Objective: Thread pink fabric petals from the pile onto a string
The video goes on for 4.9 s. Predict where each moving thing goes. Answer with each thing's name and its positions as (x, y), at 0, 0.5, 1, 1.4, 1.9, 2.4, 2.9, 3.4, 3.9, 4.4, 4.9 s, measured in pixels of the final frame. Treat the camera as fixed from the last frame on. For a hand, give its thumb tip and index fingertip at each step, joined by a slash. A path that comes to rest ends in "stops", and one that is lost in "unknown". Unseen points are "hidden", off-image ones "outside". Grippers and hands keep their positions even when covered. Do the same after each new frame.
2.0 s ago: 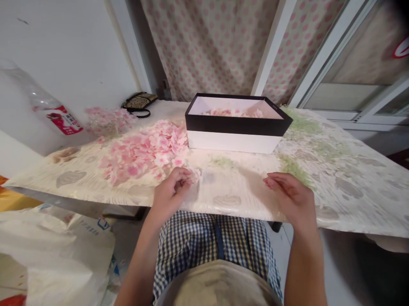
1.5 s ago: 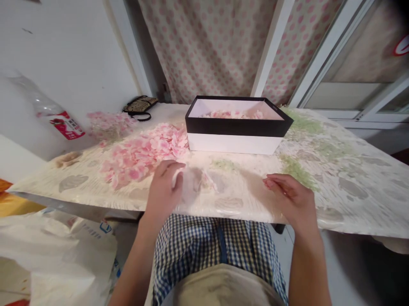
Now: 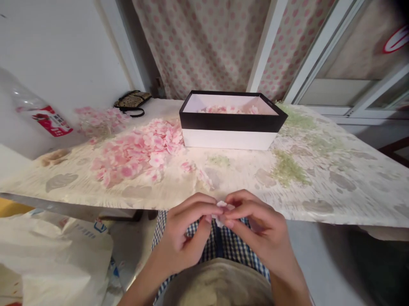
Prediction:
pink fabric blossom: (222, 211) (222, 211) (224, 213) (224, 217) (250, 193) (249, 193) (249, 192) (241, 211) (256, 191) (241, 223) (233, 222)
pale pink fabric petal: hidden hidden hidden hidden hidden hidden (184, 174) (197, 193) (198, 182) (231, 204) (231, 208)
left hand: (209, 214)/(229, 215) (216, 214)/(213, 201) (218, 215)/(212, 204) (211, 223)/(217, 217) (155, 165)/(154, 157) (169, 162)/(167, 165) (180, 165)/(173, 180) (192, 177)/(189, 199) (191, 173)/(195, 190) (220, 201)/(240, 206) (225, 209)/(228, 210)
right hand: (224, 220)/(225, 222) (225, 218)/(228, 223) (224, 218)/(227, 222) (221, 216)/(216, 211) (255, 194)/(248, 193) (255, 193)/(247, 192) (255, 193)/(246, 191) (241, 208)/(239, 208) (254, 188)/(248, 186) (235, 224)/(245, 224) (229, 223)/(234, 221)

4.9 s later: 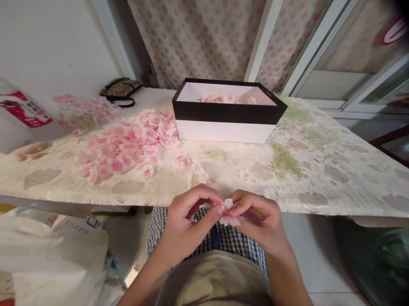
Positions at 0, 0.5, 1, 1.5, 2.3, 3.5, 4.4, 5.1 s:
pink fabric blossom: (230, 219) (234, 216) (235, 223) (233, 236) (238, 242) (238, 261) (239, 258) (215, 34)
sprig of pink blossoms: (199, 173) (199, 173) (201, 175) (219, 190) (231, 220) (221, 212) (227, 221) (236, 59)
left hand: (221, 206)/(225, 206) (228, 224)/(238, 224) (193, 185)/(201, 181) (217, 200)/(219, 205) (230, 231)/(226, 240) (233, 235)/(229, 238) (241, 252)/(230, 258) (173, 172)/(178, 161)
right hand: (226, 220)/(231, 218) (227, 214)/(227, 207) (232, 220)/(237, 223) (230, 234)/(234, 237) (238, 241)/(240, 243) (244, 248)/(236, 261) (253, 237)/(238, 263) (265, 51)/(249, 57)

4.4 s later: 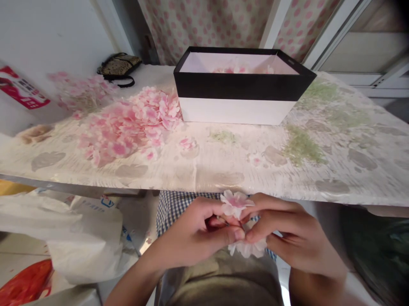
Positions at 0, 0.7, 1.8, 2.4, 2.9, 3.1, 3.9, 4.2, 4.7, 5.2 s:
pink fabric blossom: (248, 245) outside hidden hidden hidden hidden hidden hidden hidden hidden
sprig of pink blossoms: (235, 207) outside hidden hidden hidden hidden hidden hidden hidden hidden
white and pink fabric petal: (257, 159) (257, 159) (250, 158) (250, 157) (251, 158) (251, 157) (229, 179) (228, 185) stops
left hand: (250, 239)/(238, 244) (175, 154)/(180, 142) (184, 151)/(177, 131) (182, 154)/(176, 129) (188, 157)/(193, 157) (187, 156)/(185, 156) (231, 192)/(225, 194) (229, 187)/(228, 194) (229, 192)/(226, 193) (228, 191)/(225, 191)
right hand: (264, 224)/(248, 252) outside (249, 160)/(268, 162) (249, 155)/(258, 164) (249, 155)/(256, 165) (249, 155)/(255, 164) (223, 188)/(231, 168) (231, 181)/(231, 160) stops

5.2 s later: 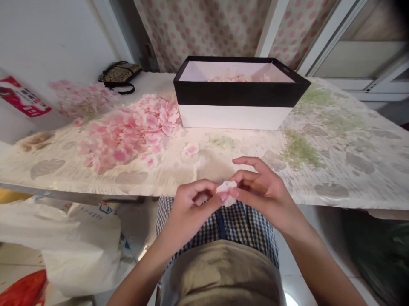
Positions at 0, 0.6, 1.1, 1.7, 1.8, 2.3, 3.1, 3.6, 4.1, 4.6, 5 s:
white and pink fabric petal: (227, 192) (227, 192) (225, 196) (224, 196) (226, 197) (238, 185) (238, 184) (245, 191) (253, 174) stops
left hand: (229, 198)/(226, 197) (228, 198)/(226, 195) (223, 200)/(221, 197) (222, 201)/(220, 198) (225, 201)/(222, 198) (236, 187)/(235, 187) (236, 191)/(239, 190) (237, 197)/(247, 196) (207, 132)/(214, 124) (215, 129)/(217, 133) (216, 121)/(219, 126)
right hand: (230, 189)/(232, 164) (234, 188)/(236, 159) (282, 158)/(273, 156) (289, 149)/(282, 148) (287, 148)/(283, 147) (261, 165)/(261, 160) (239, 193)/(245, 195) (245, 189)/(242, 190) (254, 174)/(253, 174) stops

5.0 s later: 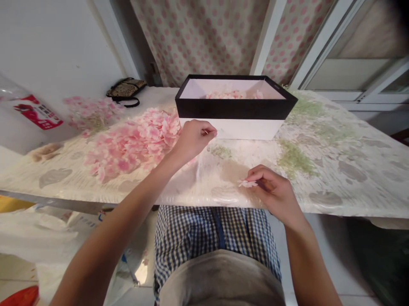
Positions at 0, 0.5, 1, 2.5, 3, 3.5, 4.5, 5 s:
white and pink fabric petal: (248, 183) (247, 182) (237, 214) (232, 226) (214, 218) (207, 187) (205, 174) (205, 174)
pink-centered fabric petal: (190, 159) (190, 159) (190, 159) (190, 159) (190, 159) (190, 159) (190, 158) (234, 187)
thin green plastic stem: (208, 133) (201, 128) (240, 190) (238, 214) (221, 208) hidden hidden hidden
left hand: (215, 132)/(217, 137) (206, 125)/(209, 127) (235, 182)/(231, 178) (234, 217)/(229, 215) (213, 205)/(213, 209) (203, 184)/(203, 189) (190, 157)/(189, 160) (225, 189)/(226, 189)
right hand: (248, 184)/(248, 184) (247, 182)/(247, 183) (240, 208)/(236, 217) (239, 220)/(234, 225) (217, 240)/(219, 201) (278, 174)/(271, 168) (283, 165)/(281, 165) (237, 179)/(241, 189)

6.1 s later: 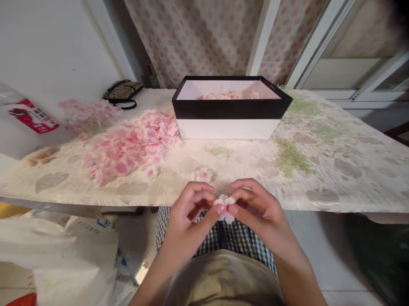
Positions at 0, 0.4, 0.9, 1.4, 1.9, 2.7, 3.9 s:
pink-centered fabric petal: (225, 208) (224, 207) (224, 207) (219, 207) (215, 210) (219, 213) (222, 214)
left hand: (222, 203)/(215, 193) (222, 207)/(212, 195) (223, 208)/(208, 203) (214, 207)/(195, 214) (209, 211)/(191, 219) (215, 214)/(195, 221) (215, 215)/(199, 223)
right hand: (229, 204)/(231, 190) (229, 203)/(232, 189) (230, 204)/(234, 189) (291, 166)/(288, 164) (271, 166)/(265, 171) (275, 165)/(266, 167) (278, 168)/(273, 173)

